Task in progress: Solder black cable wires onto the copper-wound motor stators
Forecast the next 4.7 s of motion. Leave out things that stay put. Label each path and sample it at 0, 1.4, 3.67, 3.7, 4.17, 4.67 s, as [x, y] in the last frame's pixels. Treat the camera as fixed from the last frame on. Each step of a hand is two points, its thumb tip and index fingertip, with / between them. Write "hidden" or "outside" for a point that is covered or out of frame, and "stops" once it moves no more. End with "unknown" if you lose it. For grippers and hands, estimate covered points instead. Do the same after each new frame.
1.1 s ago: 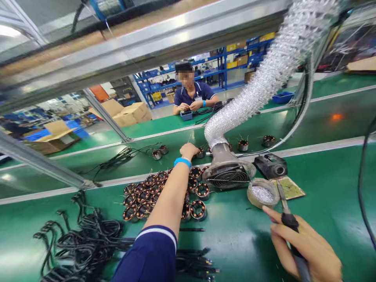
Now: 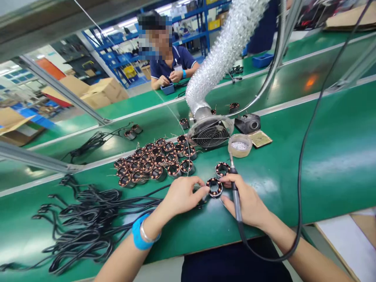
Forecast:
soldering iron with grey handle: [236, 194] [239, 204] hidden hidden hidden [240, 195]
copper-wound motor stator: [214, 188] [224, 198] hidden hidden hidden [223, 194]
black power cable: hidden hidden outside outside [163, 212] [153, 212]
thin silver solder wire: [170, 110] [163, 116] [97, 128] [81, 128] hidden hidden
left hand: [207, 186]/[203, 189] [211, 184]/[209, 188] outside/[11, 201] outside [207, 202]/[206, 200] [214, 189]/[211, 207]
right hand: [226, 195]/[222, 181] [226, 206]/[225, 196] unknown

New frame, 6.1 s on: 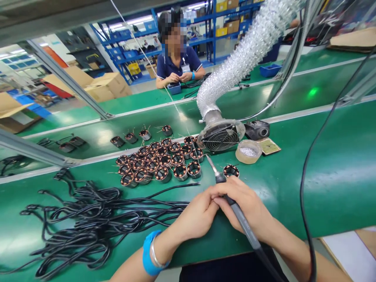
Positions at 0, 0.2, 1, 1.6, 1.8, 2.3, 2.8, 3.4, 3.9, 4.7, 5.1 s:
soldering iron with grey handle: [235, 208] [245, 201] [245, 202] [243, 201] [248, 200] [295, 211] [289, 209] [284, 214] [287, 224] [253, 207] [244, 210]
black power cable: [173, 213] [170, 212] [171, 208] [173, 208] [172, 209] [176, 208] stops
thin silver solder wire: [179, 116] [170, 122] [170, 123] [163, 115] [169, 120] [168, 124] [170, 127] stops
left hand: [222, 196]/[226, 200] [222, 196]/[220, 204] [220, 195]/[215, 203] [221, 191]/[217, 201] [220, 187]/[214, 195] [221, 189]/[216, 196] [221, 189]/[216, 197] [222, 189]/[217, 197] [222, 189]/[217, 198] [223, 189]/[216, 200] [221, 192]/[218, 202]
right hand: [221, 196]/[212, 196] [226, 190]/[220, 191] [228, 194]/[223, 190] [228, 190]/[222, 194] [233, 187]/[227, 184] [259, 200]/[253, 194] [256, 198]/[250, 193] [252, 204]/[246, 198] [257, 210]/[248, 201] [235, 194]/[227, 187] [228, 198]/[222, 195]

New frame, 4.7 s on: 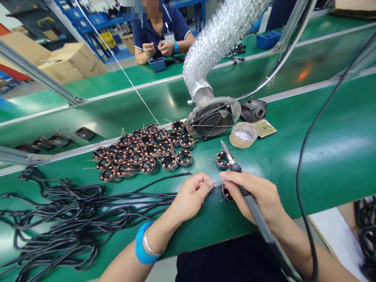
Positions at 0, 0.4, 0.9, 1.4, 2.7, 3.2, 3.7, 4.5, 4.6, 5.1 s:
soldering iron with grey handle: [250, 199] [240, 202] [246, 195] [249, 198] [293, 231] [297, 229] [251, 208] [250, 210] [252, 204] [292, 224]
left hand: [215, 180]/[209, 190] [214, 183]/[211, 193] [217, 182]/[211, 191] [215, 180]/[211, 192] [219, 181]/[212, 195] [220, 182]/[213, 195] [217, 187]/[215, 199] [220, 184]/[214, 197] [220, 184]/[214, 196] [222, 186]/[216, 198]
right hand: [229, 185]/[221, 178] [222, 189]/[214, 187] [224, 190]/[222, 179] [230, 186]/[227, 182] [260, 212]/[246, 204] [260, 207]/[250, 195] [230, 192]/[222, 194] [229, 194]/[226, 192] [230, 190]/[229, 189] [255, 203]/[249, 186]

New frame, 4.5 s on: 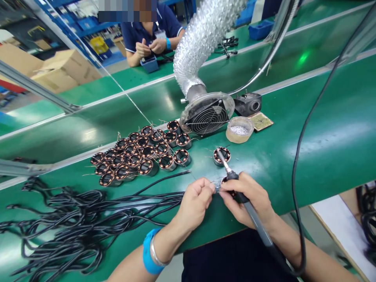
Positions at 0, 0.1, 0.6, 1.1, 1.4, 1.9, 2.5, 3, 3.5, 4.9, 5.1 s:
soldering iron with grey handle: [248, 205] [250, 198] [289, 217] [298, 210] [295, 232] [304, 237] [298, 228] hidden hidden [241, 188] [237, 199]
black power cable: [167, 204] [167, 203] [168, 204] [169, 205] [169, 204] [169, 204] [163, 225] [156, 226] [150, 228] [156, 224] [163, 225]
thin silver solder wire: [143, 114] [143, 114] [143, 114] [142, 116] [143, 116] [143, 116] [135, 108] [130, 98] [124, 87] [138, 114] [136, 111]
right hand: [227, 190]/[223, 188] [228, 186]/[226, 185] [252, 198]/[244, 181] [260, 199]/[253, 194] [258, 213]/[244, 207] [266, 216]/[253, 205] [264, 209]/[252, 202] unknown

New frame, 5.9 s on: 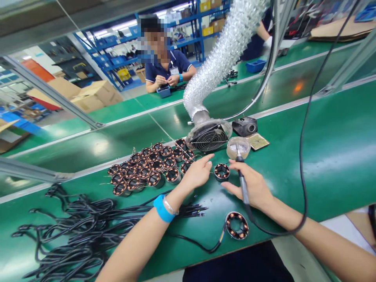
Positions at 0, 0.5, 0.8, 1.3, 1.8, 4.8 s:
soldering iron with grey handle: [243, 184] [244, 191] [242, 194] [241, 196] [242, 195] hidden
copper-wound motor stator: [222, 172] [227, 190] [228, 189] [227, 189] [229, 189] hidden
thin silver solder wire: [154, 133] [155, 133] [164, 127] [162, 129] [159, 129] [146, 134]
right hand: [224, 182]/[228, 169] [233, 197]/[228, 179] [230, 197]/[227, 176] stops

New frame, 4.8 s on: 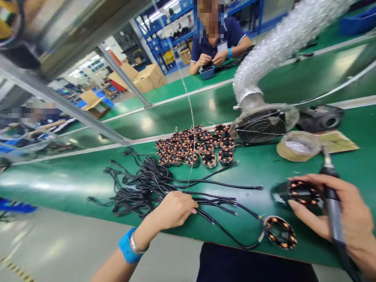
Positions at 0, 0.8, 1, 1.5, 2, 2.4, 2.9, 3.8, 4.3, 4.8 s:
soldering iron with grey handle: hidden [304, 203] [326, 208] [325, 213] [304, 214] [301, 210] [298, 194] [368, 201] [360, 200] [341, 213]
copper-wound motor stator: hidden [278, 191] [278, 190] [287, 188] [282, 185] [279, 187] [274, 186] [280, 180] stops
black power cable: [197, 205] [119, 145] [228, 178] [254, 192] [256, 185] [250, 184] [247, 179] [253, 178] stops
thin silver solder wire: [191, 114] [168, 102] [222, 106] [224, 109] [215, 106] [217, 111] [193, 114] [210, 108] [210, 110] [212, 112]
left hand: [195, 206]/[195, 209] [136, 157]/[134, 157] [223, 180]/[214, 179] [253, 190]/[250, 193] [270, 175]/[259, 186] [261, 178]/[253, 187] [259, 181]/[254, 186] [264, 169]/[257, 175] stops

